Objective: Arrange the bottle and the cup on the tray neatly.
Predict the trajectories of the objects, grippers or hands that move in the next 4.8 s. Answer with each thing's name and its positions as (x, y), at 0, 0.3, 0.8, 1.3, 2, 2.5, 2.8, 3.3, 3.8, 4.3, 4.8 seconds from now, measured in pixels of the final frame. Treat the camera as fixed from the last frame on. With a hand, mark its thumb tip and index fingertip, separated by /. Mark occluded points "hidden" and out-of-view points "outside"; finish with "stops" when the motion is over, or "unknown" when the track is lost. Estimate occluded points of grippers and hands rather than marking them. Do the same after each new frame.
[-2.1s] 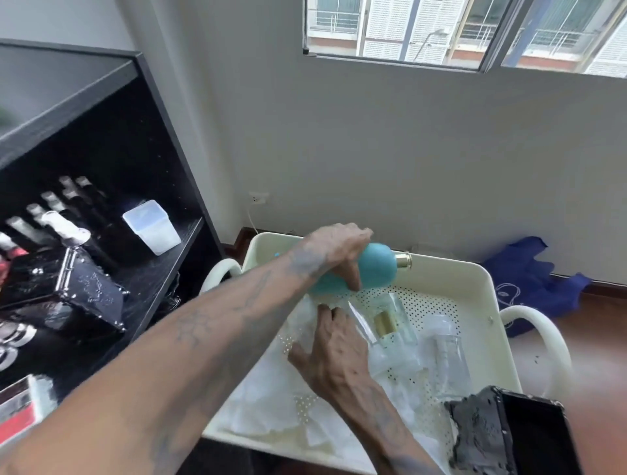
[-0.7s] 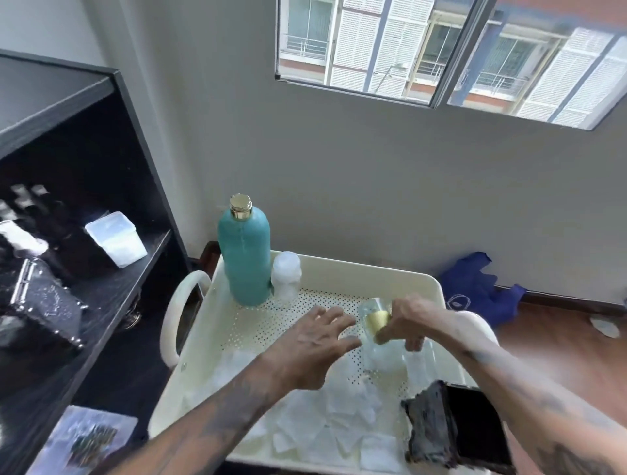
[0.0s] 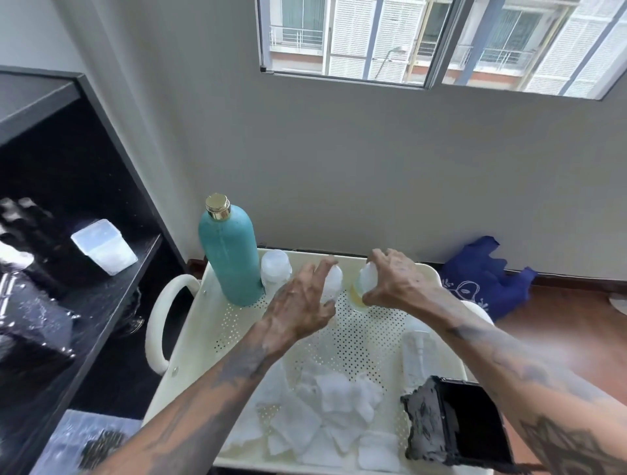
small clear bottle with gold label: (330, 284) (326, 273) (315, 276) stops
small greenish bottle with gold label: (363, 284) (346, 278) stops
small clear bottle with gold label: (419, 355) (419, 355) (419, 355) (385, 343) (390, 297) (381, 312) (388, 302) (388, 302) (374, 284) stops
white tissue square: hidden hidden (369, 286) (369, 286) (369, 286) (385, 274) (394, 267) (410, 254) (383, 283) (355, 312) (337, 334)
left hand: (336, 300)/(337, 255) (322, 288)/(320, 248) (302, 360)/(302, 352) (318, 395)/(318, 375) (315, 395)/(319, 373) (313, 394)/(317, 373) (314, 394)/(318, 373) (315, 395)/(319, 371) (316, 395)/(318, 371) (297, 382)/(310, 365) (272, 380)/(288, 355)
right hand: (364, 298)/(370, 264) (348, 289)/(353, 259) (404, 317)/(384, 311) (405, 334)/(373, 308) (398, 295)/(384, 258) (371, 279)/(380, 289) (372, 264)/(377, 275) (415, 255)/(405, 247) (362, 282)/(378, 256) (341, 333)/(342, 303) (329, 385)/(319, 366)

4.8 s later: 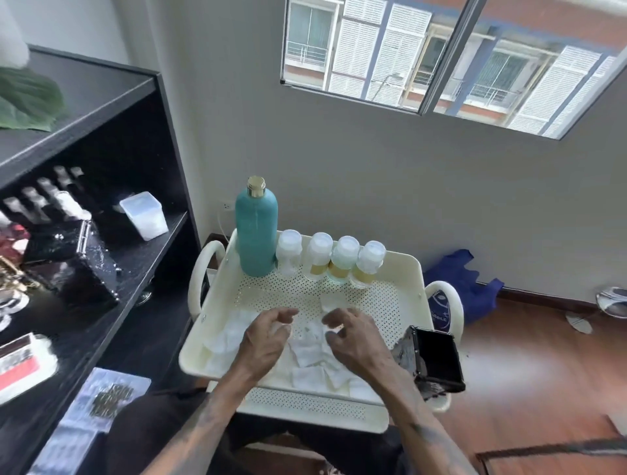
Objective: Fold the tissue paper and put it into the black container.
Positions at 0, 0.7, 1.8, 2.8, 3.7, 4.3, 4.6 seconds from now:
white tissue square: hidden hidden (329, 341) (343, 325) hidden hidden hidden
left hand: (284, 328)/(298, 310) (292, 340)/(303, 319) (293, 345)/(298, 345) (312, 354)/(316, 345) (436, 397)/(422, 333) (376, 378)/(375, 329) (299, 350)/(302, 340)
right hand: (331, 332)/(323, 319) (343, 344)/(342, 345) (335, 352)/(342, 352) (359, 333)/(356, 339) (425, 349)/(434, 363) (429, 345)/(434, 356) (361, 335)/(354, 335)

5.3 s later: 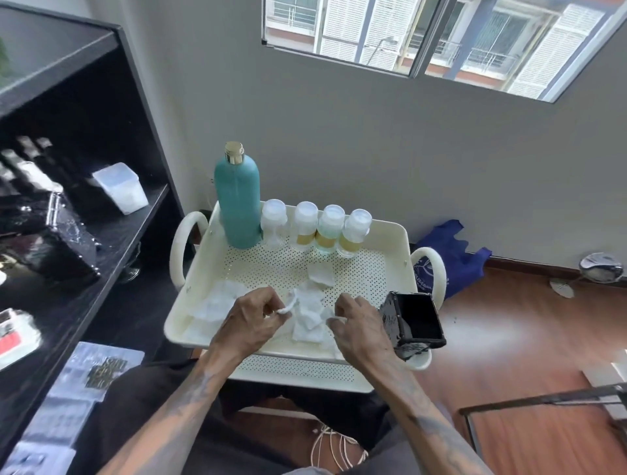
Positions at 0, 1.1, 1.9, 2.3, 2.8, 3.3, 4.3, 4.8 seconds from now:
white tissue square: (286, 306) (287, 308) (402, 303) (399, 313) (399, 313) hidden hidden hidden
white tissue square: hidden hidden hidden hidden hidden (301, 304) (306, 311) (397, 301)
left hand: (289, 312)/(279, 314) (284, 313)/(286, 318) (413, 309)/(406, 298) (340, 300)/(333, 297) (312, 321)/(308, 316) (300, 308)/(300, 299) (299, 306)/(299, 303) (388, 298)/(387, 287)
right hand: (332, 314)/(336, 313) (432, 352)/(431, 273) (415, 349)/(415, 290) (414, 350)/(417, 283) (343, 321)/(335, 303) (346, 332)/(336, 318) (439, 314)/(421, 292) (433, 344)/(429, 297)

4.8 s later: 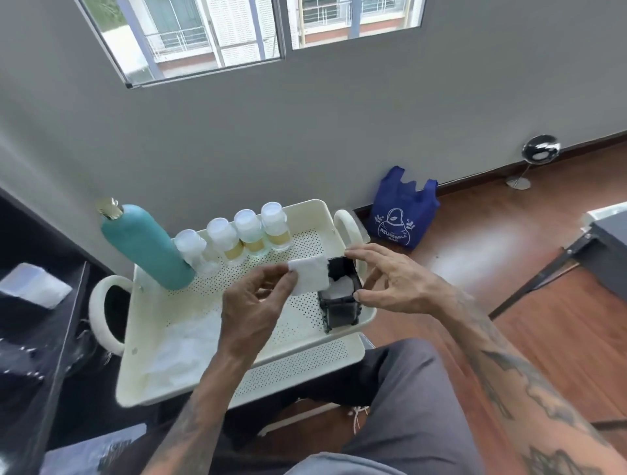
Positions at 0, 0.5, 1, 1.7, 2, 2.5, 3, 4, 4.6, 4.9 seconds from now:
white tissue square: (309, 274) (335, 284) (335, 284) (335, 284) hidden hidden hidden hidden hidden hidden
white tissue square: hidden hidden (249, 328) (257, 320) (272, 268) (309, 279) (336, 287) hidden hidden hidden
white tissue square: hidden hidden (232, 341) (227, 323) (243, 338) (241, 337) (236, 309) (337, 287) hidden hidden
left hand: (293, 277)/(290, 267) (291, 277)/(293, 269) (233, 356)/(225, 346) (218, 327)/(224, 313) (232, 339)/(237, 337) (235, 336)/(234, 339) (228, 313)/(228, 305) (289, 299)/(298, 284) (222, 362)/(210, 353) (207, 337)/(210, 337)
right hand: (358, 296)/(343, 256) (352, 298)/(342, 255) (252, 323)/(247, 310) (264, 316)/(263, 319) (290, 272)/(289, 269) (345, 279)/(346, 276) (356, 301)/(335, 246) (354, 302)/(336, 246) (246, 313)/(246, 300) (259, 305)/(258, 305)

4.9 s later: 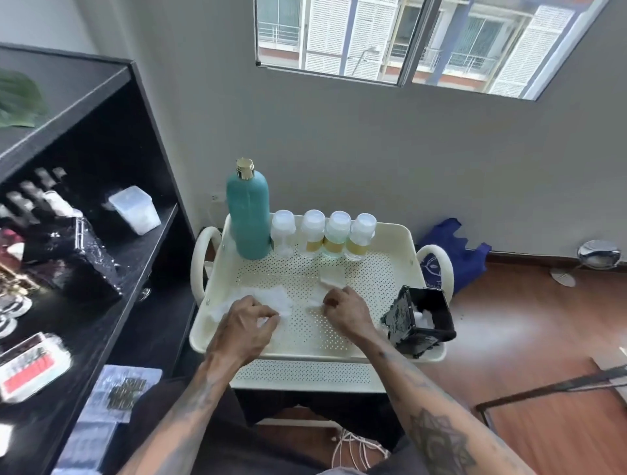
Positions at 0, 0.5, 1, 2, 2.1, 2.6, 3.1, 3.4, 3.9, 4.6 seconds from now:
white tissue square: (318, 300) (412, 295) (417, 304) (425, 317) (425, 317) (425, 317) (425, 317) (425, 317) (425, 317) hidden
white tissue square: hidden hidden hidden hidden hidden (269, 313) (267, 313) (271, 300) (289, 293) (410, 317)
left hand: (279, 315)/(277, 316) (267, 321)/(278, 313) (276, 320)/(279, 322) (281, 303)/(279, 303) (280, 304)/(282, 305) (284, 307)/(288, 304) (287, 324)/(287, 309) (279, 288)/(277, 287) (296, 289)/(295, 282) (428, 321)/(412, 327)
right hand: (325, 303)/(322, 302) (420, 305)/(424, 299) (427, 298)/(439, 330) (426, 334)/(428, 281) (425, 334)/(428, 281) (426, 335)/(428, 283) (426, 335)/(428, 283) (427, 336)/(428, 282) (433, 338)/(429, 283) (432, 339)/(437, 280)

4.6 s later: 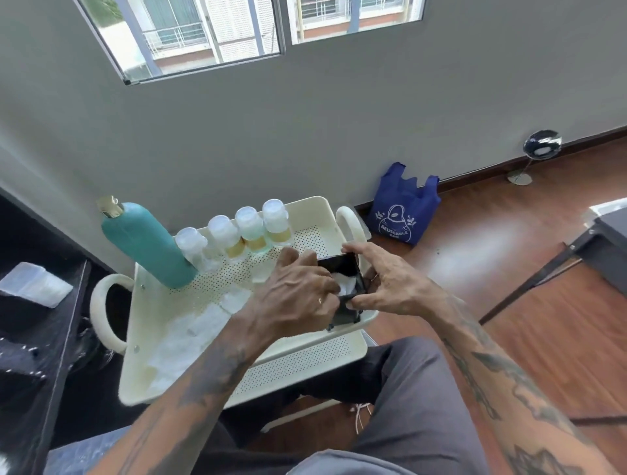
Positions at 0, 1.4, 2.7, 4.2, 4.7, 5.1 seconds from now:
white tissue square: (263, 271) (257, 274) (336, 283) hidden hidden hidden
white tissue square: hidden hidden hidden (208, 330) (203, 326) (217, 284)
left hand: (333, 290)/(329, 299) (229, 317)/(232, 313) (231, 319)/(233, 316) (197, 365)/(190, 349) (171, 341)/(180, 348) (172, 337)/(180, 343)
right hand: (351, 303)/(342, 243) (273, 285)/(265, 278) (360, 283)/(342, 238) (290, 263)/(284, 237) (207, 328)/(211, 321) (227, 292)/(226, 292)

